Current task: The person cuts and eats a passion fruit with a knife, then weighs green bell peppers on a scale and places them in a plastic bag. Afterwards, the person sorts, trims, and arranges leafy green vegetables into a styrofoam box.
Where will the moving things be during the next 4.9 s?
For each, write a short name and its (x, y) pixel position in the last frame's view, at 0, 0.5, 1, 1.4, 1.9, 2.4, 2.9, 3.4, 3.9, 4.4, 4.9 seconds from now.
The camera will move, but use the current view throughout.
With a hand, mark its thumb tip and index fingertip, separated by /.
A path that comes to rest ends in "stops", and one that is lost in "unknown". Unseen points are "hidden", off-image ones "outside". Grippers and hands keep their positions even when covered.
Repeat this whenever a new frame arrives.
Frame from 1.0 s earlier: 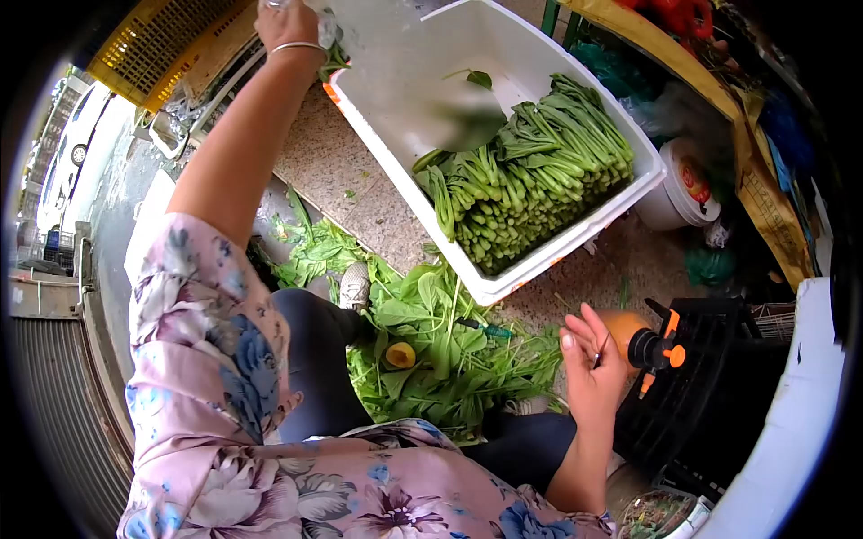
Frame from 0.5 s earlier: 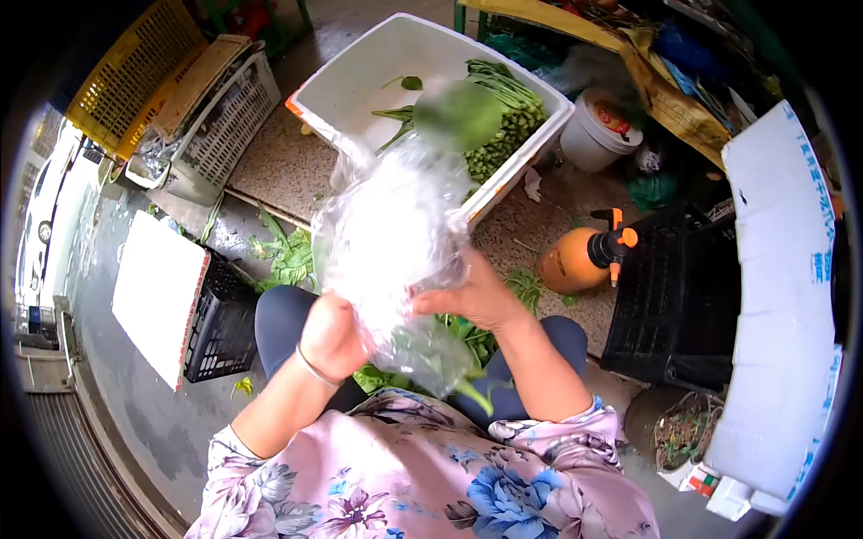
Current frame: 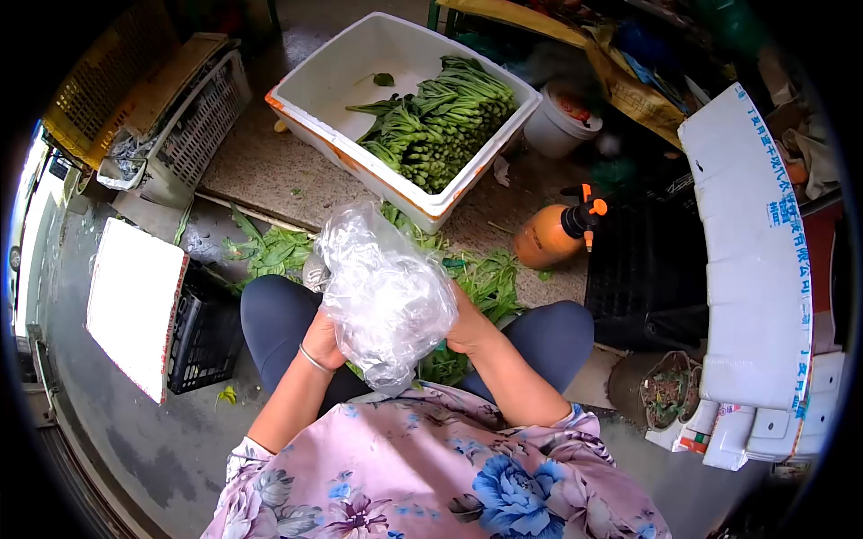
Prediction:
clear plastic bag: (384, 296) (494, 290) (598, 275) (587, 278) (545, 269) stops
bunch of leafy greens: (411, 132) (411, 132) (411, 132) (411, 132) (411, 132) (395, 133) (398, 130) (402, 133) (419, 101) (444, 101) (416, 119)
left hand: (354, 289)/(372, 277) (395, 288)/(409, 273) (388, 272)/(398, 270) (370, 246)/(376, 247) (417, 218)/(407, 215) (399, 233)/(399, 223) (403, 211)/(403, 205) (419, 181)/(401, 162) (436, 156)/(407, 141) (445, 161)/(421, 142) (430, 156)/(412, 156)
right hand: (403, 308)/(394, 277) (512, 299)/(530, 256) (623, 287)/(642, 285) (585, 316)/(596, 313) (425, 158)/(414, 132) (402, 167)/(384, 152) (402, 164)/(388, 149) (422, 144)/(401, 125) (430, 110)/(429, 99) (462, 91)/(461, 93) unknown

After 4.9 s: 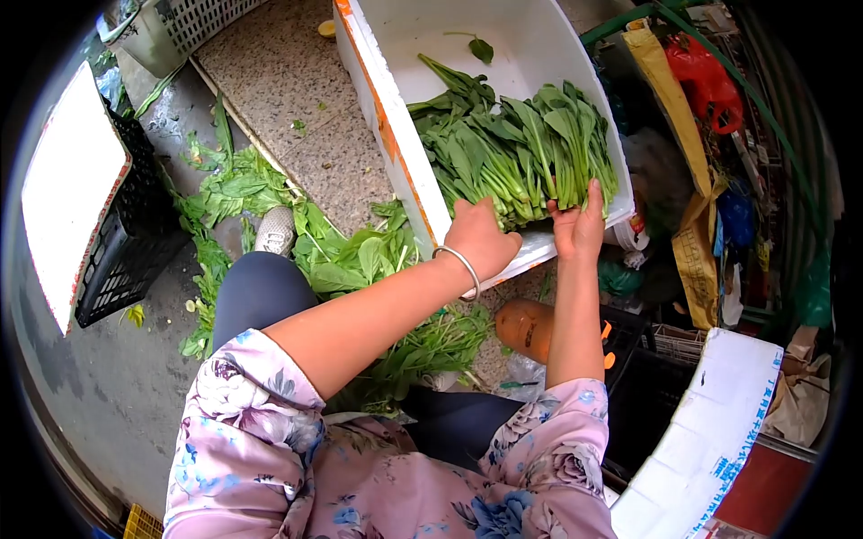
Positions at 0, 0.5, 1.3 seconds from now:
bunch of leafy greens: (515, 160) (463, 167) (454, 157)
left hand: (510, 239)/(483, 210) (500, 253)/(481, 243) (441, 229)/(465, 199)

